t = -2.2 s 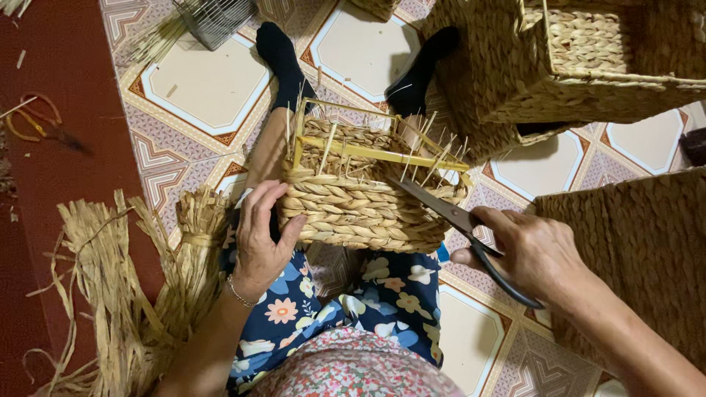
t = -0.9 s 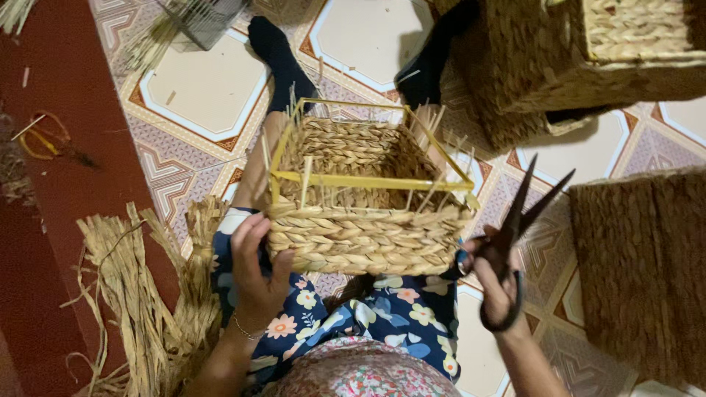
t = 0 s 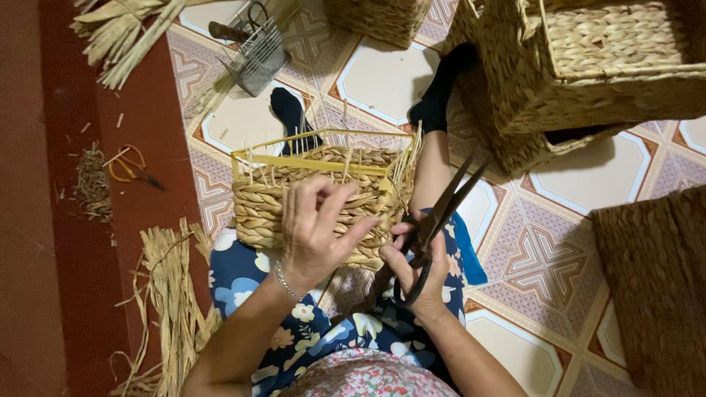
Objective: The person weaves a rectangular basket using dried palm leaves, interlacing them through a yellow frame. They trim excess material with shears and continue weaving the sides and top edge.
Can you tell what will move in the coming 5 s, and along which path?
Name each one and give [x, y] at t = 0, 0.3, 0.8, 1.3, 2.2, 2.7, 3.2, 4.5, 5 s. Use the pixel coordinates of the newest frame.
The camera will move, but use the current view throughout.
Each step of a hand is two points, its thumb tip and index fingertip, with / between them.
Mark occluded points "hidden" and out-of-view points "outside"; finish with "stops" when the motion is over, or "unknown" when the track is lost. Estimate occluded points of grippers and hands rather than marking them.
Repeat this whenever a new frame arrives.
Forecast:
woven basket with yellow frame: [320, 198] [317, 202] [321, 201] [320, 201] [319, 201] [324, 200] [324, 201] [288, 169] [272, 175]
large black-handled shears: [430, 228] [433, 233] [457, 250] [460, 252] [453, 241] [457, 242] [449, 242] [467, 213] [398, 152]
left hand: [373, 217]/[351, 187] [394, 200]/[378, 180] [381, 198]/[378, 198] [387, 195]/[388, 170] [401, 184]/[392, 177] [389, 188]/[385, 178] [421, 178]/[409, 175] [325, 196]/[316, 174] [217, 198]/[157, 160]
right hand: [385, 249]/[416, 214] [387, 252]/[417, 217] [434, 263]/[451, 228] [441, 277]/[470, 237] [444, 254]/[465, 224] [444, 250]/[469, 223] [430, 252]/[456, 221] [442, 224]/[454, 208] [383, 152]/[393, 144]

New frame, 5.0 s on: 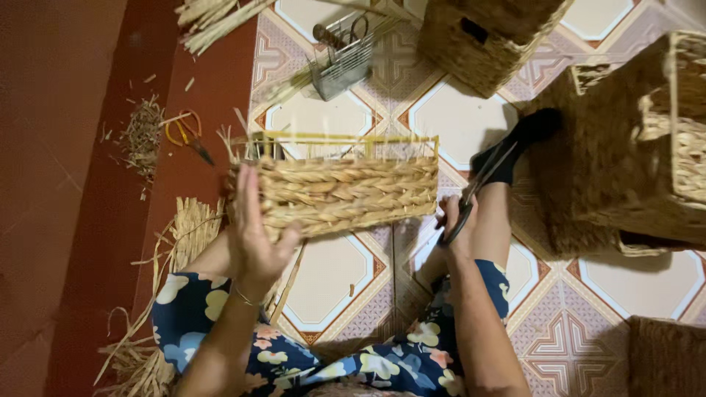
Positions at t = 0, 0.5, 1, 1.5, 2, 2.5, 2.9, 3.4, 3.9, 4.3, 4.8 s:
woven basket with yellow frame: [336, 187] [382, 211] [402, 231] [406, 227] [405, 229] [407, 223] [411, 224] [404, 220] [402, 240] [409, 236] [417, 225]
large black-handled shears: [468, 201] [510, 245] [495, 261] [433, 254] [419, 248] [439, 252] [402, 248] [390, 233] [351, 217] [342, 225] [431, 229]
left hand: [293, 216]/[249, 164] [301, 233]/[270, 187] [322, 237]/[303, 205] [353, 225]/[350, 219] [350, 218]/[350, 218] [291, 219]/[295, 214] [306, 220]/[305, 218] [299, 210]/[297, 213] [304, 217]/[302, 216] [302, 212]/[300, 212] [336, 191]/[327, 193]
right hand: [453, 197]/[463, 189] [493, 234]/[500, 231] [475, 282]/[501, 248] [450, 285]/[443, 240] [429, 277]/[427, 229] [443, 285]/[450, 238] [414, 278]/[410, 233] [417, 256]/[396, 217] [375, 206]/[363, 192] [374, 207]/[348, 203] [449, 264]/[447, 217]

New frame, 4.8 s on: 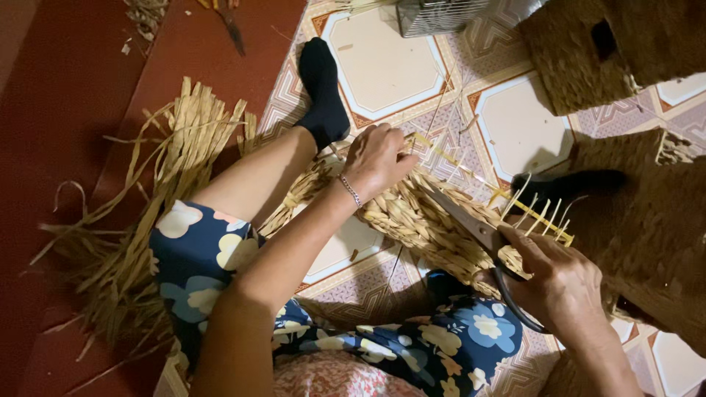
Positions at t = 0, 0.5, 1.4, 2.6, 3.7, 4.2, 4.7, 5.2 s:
woven basket with yellow frame: [455, 221] [452, 219] [457, 221] [443, 229] [459, 205] [452, 194] [411, 226] [412, 224]
large black-handled shears: [485, 235] [474, 216] [516, 234] [525, 326] [534, 322] [533, 267] [533, 251] [520, 253]
left hand: [409, 153]/[397, 149] [393, 142]/[387, 143] [394, 143]/[390, 135] [394, 120]/[375, 137] [434, 247]/[491, 221] [387, 185]/[370, 139] [369, 159]/[340, 152] [382, 163]/[361, 148]
right hand: [491, 274]/[505, 231] [475, 254]/[493, 205] [499, 252]/[524, 224] [507, 340]/[525, 331] [518, 325]/[538, 313] [520, 262]/[537, 257] [521, 258]/[526, 250] [509, 257]/[514, 248]

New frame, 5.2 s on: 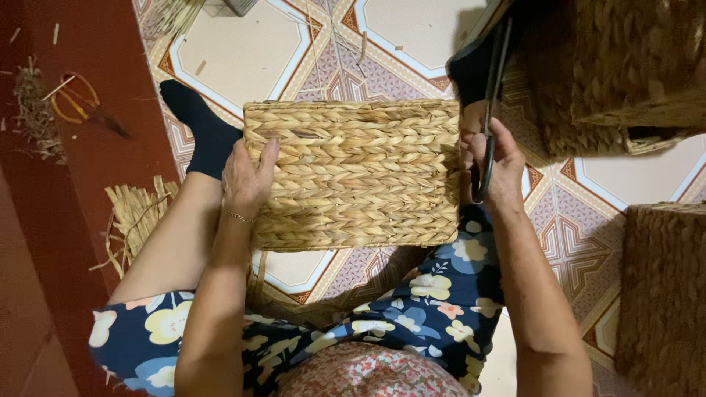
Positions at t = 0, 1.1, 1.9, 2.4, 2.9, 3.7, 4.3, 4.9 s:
woven basket with yellow frame: [353, 174] [357, 174] [356, 175] [357, 175] [361, 178] [370, 166] [364, 166] [390, 176]
large black-handled shears: [489, 121] [444, 169] [430, 172] [483, 178] [482, 165] [507, 138] [503, 134] [651, 215]
left hand: [276, 144]/[255, 141] [386, 123]/[381, 125] [383, 122]/[378, 125] [425, 101]/[427, 101] [436, 105]/[429, 109] [309, 90]/[299, 55] [251, 162]/[254, 163] [154, 230]/[186, 174]
right hand: [476, 137]/[483, 118] [456, 196]/[458, 159] [440, 194]/[440, 157] [477, 212]/[498, 174] [475, 199]/[494, 157] [494, 152]/[502, 134] [494, 143]/[498, 125] [661, 243]/[619, 194]

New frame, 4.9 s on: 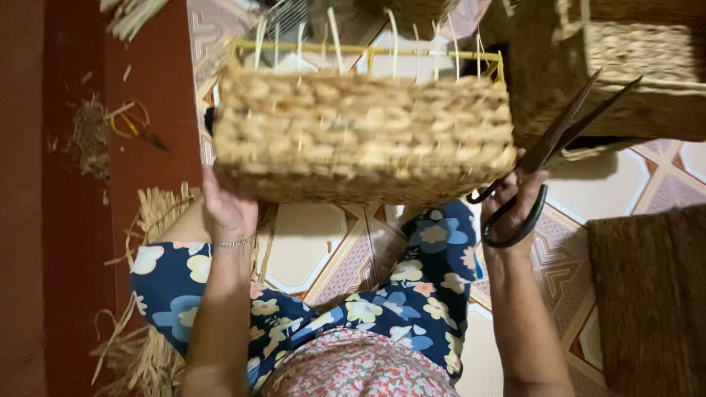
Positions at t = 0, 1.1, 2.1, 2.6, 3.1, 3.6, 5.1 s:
woven basket with yellow frame: [362, 127] [415, 185] [409, 204] [424, 197] [412, 196] [411, 205] [399, 223]
large black-handled shears: [536, 158] [528, 277] [517, 227] [529, 235] [498, 252] [479, 241] [479, 269]
left hand: [203, 166]/[228, 143] [294, 177]/[312, 166] [347, 225]/[325, 174] [319, 207]/[327, 192] [324, 223]/[322, 214] [377, 178]/[381, 164] [392, 201]/[388, 198]
right hand: [543, 171]/[518, 152] [502, 257]/[552, 238] [488, 226]/[513, 208] [494, 246]/[526, 222] [480, 280]/[502, 236] [471, 277]/[490, 229] [481, 308]/[491, 251]

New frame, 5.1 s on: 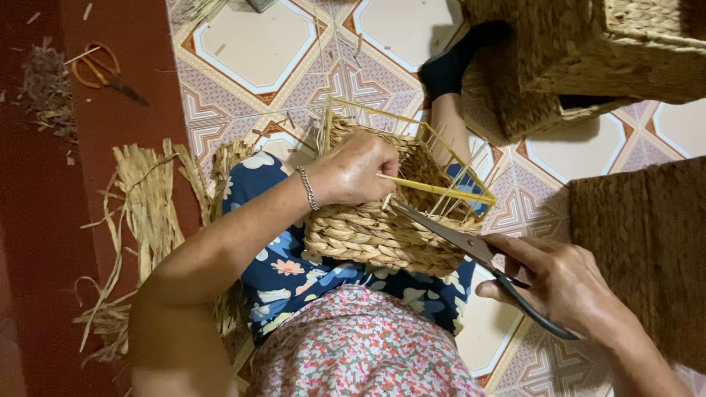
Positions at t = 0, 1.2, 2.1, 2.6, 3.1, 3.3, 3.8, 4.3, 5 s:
woven basket with yellow frame: [392, 204] [395, 200] [408, 208] [408, 211] [400, 205] [400, 205] [400, 205] [386, 184] [387, 174]
large black-handled shears: [475, 248] [486, 264] [496, 254] [488, 259] [518, 283] [544, 276] [531, 262] [476, 215] [508, 219]
thin pale strip offcut: hidden hidden hidden [479, 166] [334, 156] [241, 141] hidden hidden hidden
left hand: [387, 183]/[382, 179] [392, 181]/[393, 170] [478, 187]/[462, 182] [476, 189]/[459, 187] [354, 165]/[368, 156] [276, 149]/[275, 138] [300, 199]/[273, 149] [307, 191]/[292, 171] [320, 200]/[298, 174]
right hand: [478, 287]/[486, 231] [489, 299]/[498, 252] [491, 287]/[509, 243] [482, 287]/[507, 260] [504, 320]/[528, 271] [525, 290]/[543, 257] [517, 280]/[525, 257] [450, 225]/[474, 199] [489, 225]/[507, 211]

